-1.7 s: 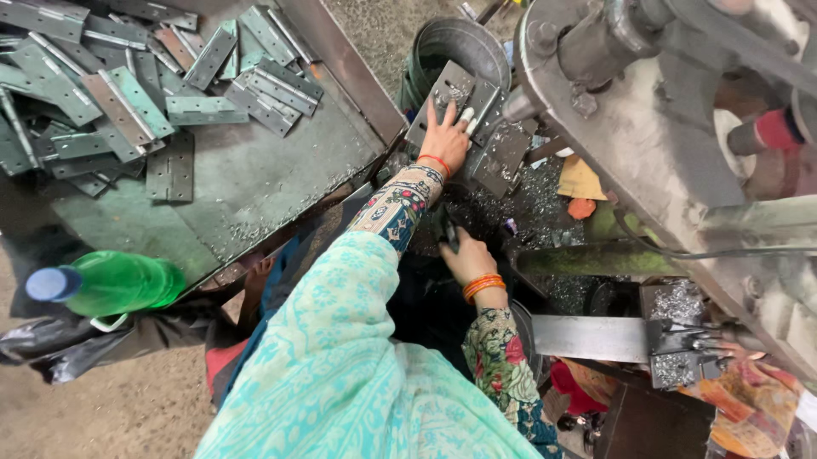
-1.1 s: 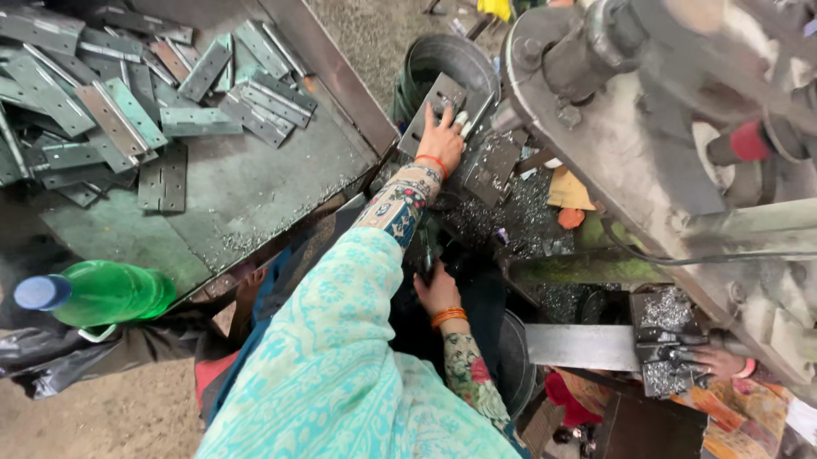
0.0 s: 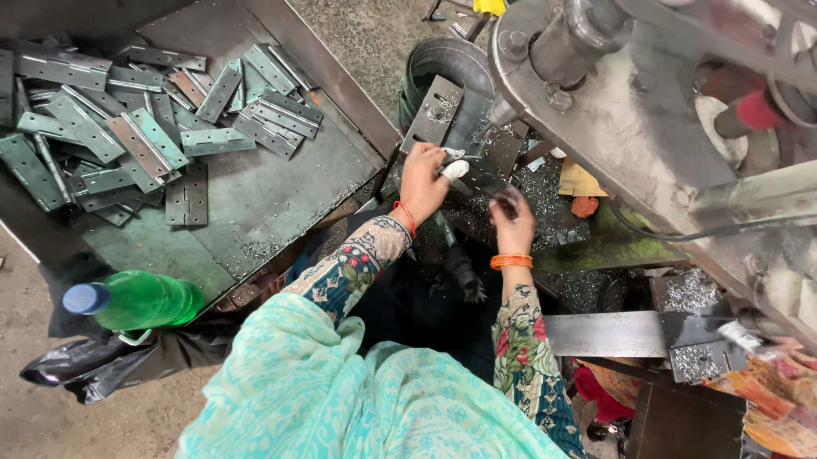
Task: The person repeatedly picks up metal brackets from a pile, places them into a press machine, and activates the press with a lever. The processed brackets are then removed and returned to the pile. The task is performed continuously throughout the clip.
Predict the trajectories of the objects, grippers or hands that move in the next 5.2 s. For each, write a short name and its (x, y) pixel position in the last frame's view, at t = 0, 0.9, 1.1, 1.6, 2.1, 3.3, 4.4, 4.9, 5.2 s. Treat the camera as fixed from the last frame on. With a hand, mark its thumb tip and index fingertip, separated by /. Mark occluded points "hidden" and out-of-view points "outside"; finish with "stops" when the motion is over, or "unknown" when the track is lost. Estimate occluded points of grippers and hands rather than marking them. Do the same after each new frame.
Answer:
bent metal press lever: (447, 236) (446, 239) (435, 256) (442, 238) (441, 246) (439, 251) (430, 233) (444, 240) (446, 243)
steel hinge bracket: (476, 177) (459, 152) (462, 153) (462, 144) (468, 140) (483, 114) (476, 109) stops
dark steel hinge bracket: (186, 194) (186, 194) (186, 194) (186, 194) (186, 194) (186, 194) (212, 202) (443, 156) (456, 166)
left hand: (459, 169)/(451, 158) (441, 185)/(440, 174) (442, 184)/(441, 175) (444, 174)/(445, 165) (451, 169)/(451, 161) (468, 147)/(462, 141) (244, 209)/(209, 210) (442, 195)/(438, 175) (442, 208)/(444, 195)
right hand: (493, 201)/(504, 187) (438, 259)/(458, 230) (426, 279)/(446, 256) (437, 263)/(452, 245) (434, 270)/(452, 248) (424, 275)/(442, 255) (436, 259)/(453, 241) (440, 261)/(454, 244) (438, 265)/(453, 246)

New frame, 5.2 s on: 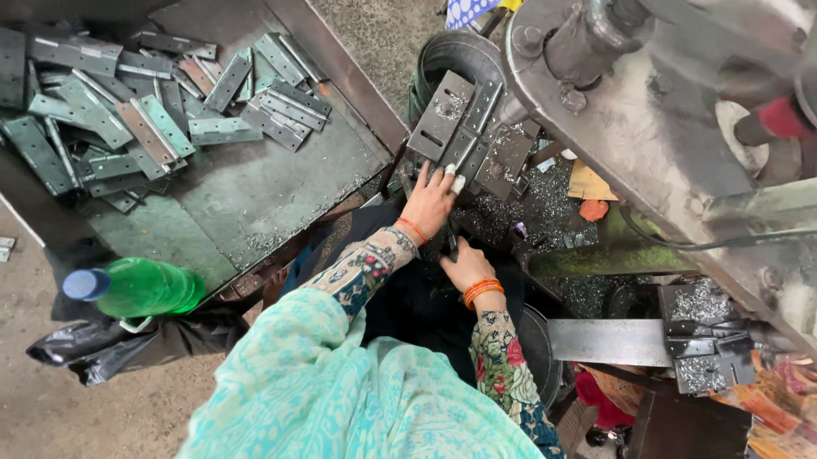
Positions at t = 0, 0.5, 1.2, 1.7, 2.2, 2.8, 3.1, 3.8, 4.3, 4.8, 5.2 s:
bent metal press lever: (449, 236) (445, 233) (448, 245) (445, 245) (445, 242) (449, 243) (441, 252) (437, 248) (441, 246) (447, 232) (450, 231)
dark steel hinge bracket: (462, 156) (469, 136) (475, 137) (472, 137) (473, 137) (474, 134) (475, 135) (478, 120) (488, 109) (479, 110) (465, 156)
left hand: (447, 202)/(450, 189) (454, 182)/(461, 174) (461, 172)/(459, 156) (458, 165)/(456, 155) (453, 172)/(454, 166) (457, 166)/(457, 161) (462, 167)/(459, 161) (465, 156)/(463, 153) (474, 143)/(470, 139) (467, 147)/(465, 140) (440, 188)/(439, 178)
right hand: (440, 258)/(457, 240) (437, 258)/(459, 239) (438, 266)/(458, 245) (435, 267)/(451, 247) (436, 263)/(456, 243) (436, 267)/(457, 245) (430, 276)/(450, 254) (429, 271)/(449, 252) (430, 265)/(450, 245) (440, 255)/(456, 240) (439, 248)/(455, 237)

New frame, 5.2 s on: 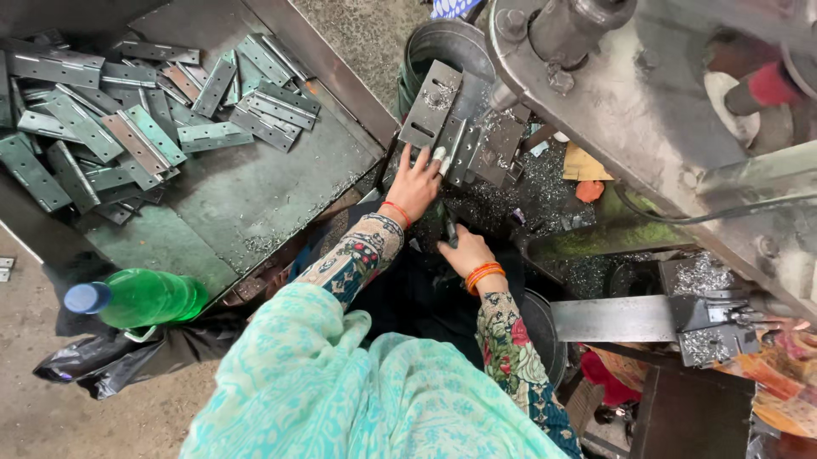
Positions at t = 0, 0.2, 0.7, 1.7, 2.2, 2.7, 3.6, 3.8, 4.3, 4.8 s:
bent metal press lever: (448, 226) (442, 222) (443, 227) (434, 241) (449, 225) (446, 235) (447, 230) (446, 233) (441, 244) (438, 218)
dark steel hinge bracket: (457, 149) (454, 148) (486, 164) (458, 142) (463, 127) (466, 126) (468, 115) (470, 108) (475, 99) (475, 99)
left hand: (435, 183)/(434, 173) (438, 177)/(439, 167) (465, 148)/(465, 135) (443, 170)/(442, 163) (451, 156)/(447, 147) (453, 153)/(450, 147) (457, 152)/(455, 137) (459, 139)/(458, 123) (453, 134)/(450, 119) (275, 142)/(266, 132)
right hand: (438, 243)/(454, 231) (436, 242)/(451, 229) (506, 178)/(514, 171) (422, 275)/(446, 243) (440, 249)/(458, 229) (437, 257)/(454, 234) (442, 253)/(458, 235) (440, 258)/(456, 234) (433, 264)/(453, 241) (443, 245)/(458, 225)

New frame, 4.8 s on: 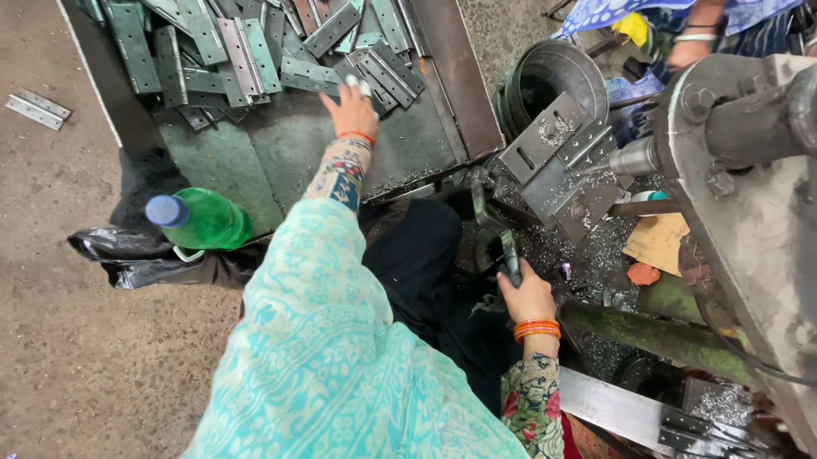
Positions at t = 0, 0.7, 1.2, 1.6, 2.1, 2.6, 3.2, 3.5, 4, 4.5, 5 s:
bent metal press lever: (508, 247) (511, 244) (520, 257) (521, 255) (506, 266) (508, 266) (498, 271) (508, 263) (505, 268) (500, 263) (487, 275)
greenish steel hinge bracket: (310, 77) (343, 149) (555, 161) (553, 189) (565, 180) (565, 177) (573, 171) (583, 160) (583, 164) (592, 137) (596, 149)
left hand: (367, 104)/(361, 90) (355, 152)/(362, 137) (532, 173)/(541, 131) (532, 214)/(529, 189) (520, 206)/(529, 188) (522, 202)/(528, 187) (544, 188)/(545, 174) (547, 180)/(549, 175) (546, 190)/(542, 178) (553, 170)/(558, 160) (552, 178)/(554, 165)
right hand: (499, 274)/(519, 258) (498, 272)/(520, 256) (499, 272)/(519, 258) (497, 272)/(518, 259) (479, 286)/(506, 268) (487, 282)/(507, 266) (475, 283)/(499, 267) (484, 280)/(511, 264) (486, 281)/(508, 267) (480, 280)/(500, 271) (464, 288)/(490, 275)

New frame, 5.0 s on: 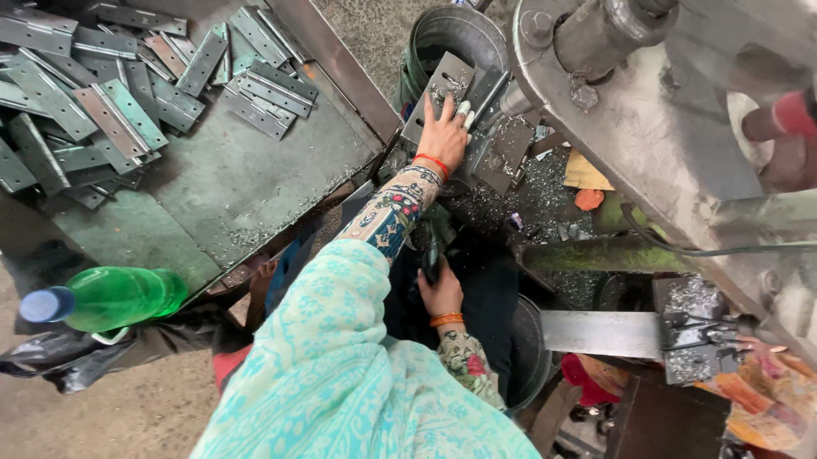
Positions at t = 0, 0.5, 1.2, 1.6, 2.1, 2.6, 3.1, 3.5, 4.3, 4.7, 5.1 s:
bent metal press lever: (430, 251) (442, 232) (440, 230) (441, 229) (441, 229) (426, 246) (439, 240) (444, 241) (447, 230) (440, 247) (437, 220)
greenish steel hinge bracket: (485, 99) (476, 106) (461, 148) (488, 166) (460, 146) (459, 141) (467, 126) (474, 124) (478, 108) (494, 97) (488, 95)
left hand: (462, 140)/(461, 127) (456, 143)/(452, 136) (445, 175)/(451, 160) (471, 151)/(471, 137) (441, 192)/(435, 170) (436, 177)/(439, 160) (449, 154)/(445, 148) (453, 151)/(453, 143) (457, 148)/(452, 142) (473, 135)/(470, 122) (383, 123)/(377, 103)
right hand: (417, 270)/(439, 249) (434, 252)/(449, 236) (439, 239)/(456, 225) (504, 186)/(519, 174) (449, 199)/(457, 169) (413, 272)/(439, 247) (426, 260)/(445, 237) (429, 260)/(449, 239) (439, 251)/(455, 231) (422, 269)/(441, 252) (440, 249)/(457, 227)

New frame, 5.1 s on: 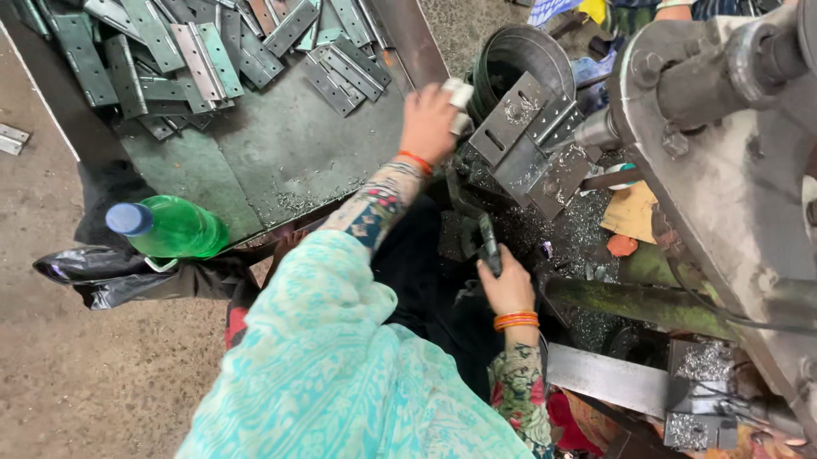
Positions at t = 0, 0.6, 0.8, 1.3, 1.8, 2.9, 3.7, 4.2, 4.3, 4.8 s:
bent metal press lever: (486, 235) (490, 226) (492, 223) (494, 227) (503, 227) (504, 237) stops
grey-green steel hinge bracket: (292, 26) (296, 20) (307, 21) (325, 38) (333, 108) (323, 106) stops
grey steel hinge bracket: (332, 85) (332, 85) (332, 85) (332, 85) (342, 176) (344, 166) stops
dark grey steel hinge bracket: (359, 68) (359, 68) (359, 68) (359, 68) (359, 68) (370, 158) (375, 155) (363, 142) stops
left hand: (453, 127)/(453, 106) (353, 64)/(330, 29) (340, 65)/(329, 43) (339, 90)/(336, 71) (353, 147)/(344, 121) (360, 138)/(372, 135) (370, 153)/(390, 147) (342, 130)/(333, 107) (330, 138)/(313, 111) (310, 140)/(290, 122)
right hand: (479, 263)/(499, 247) (486, 259)/(505, 240) (491, 260)/(509, 242) (492, 259)/(510, 240) (496, 256)/(515, 237) (492, 261)/(510, 243) (492, 257)/(512, 236) (492, 255)/(511, 235) (491, 256)/(510, 237) (492, 260)/(509, 241)

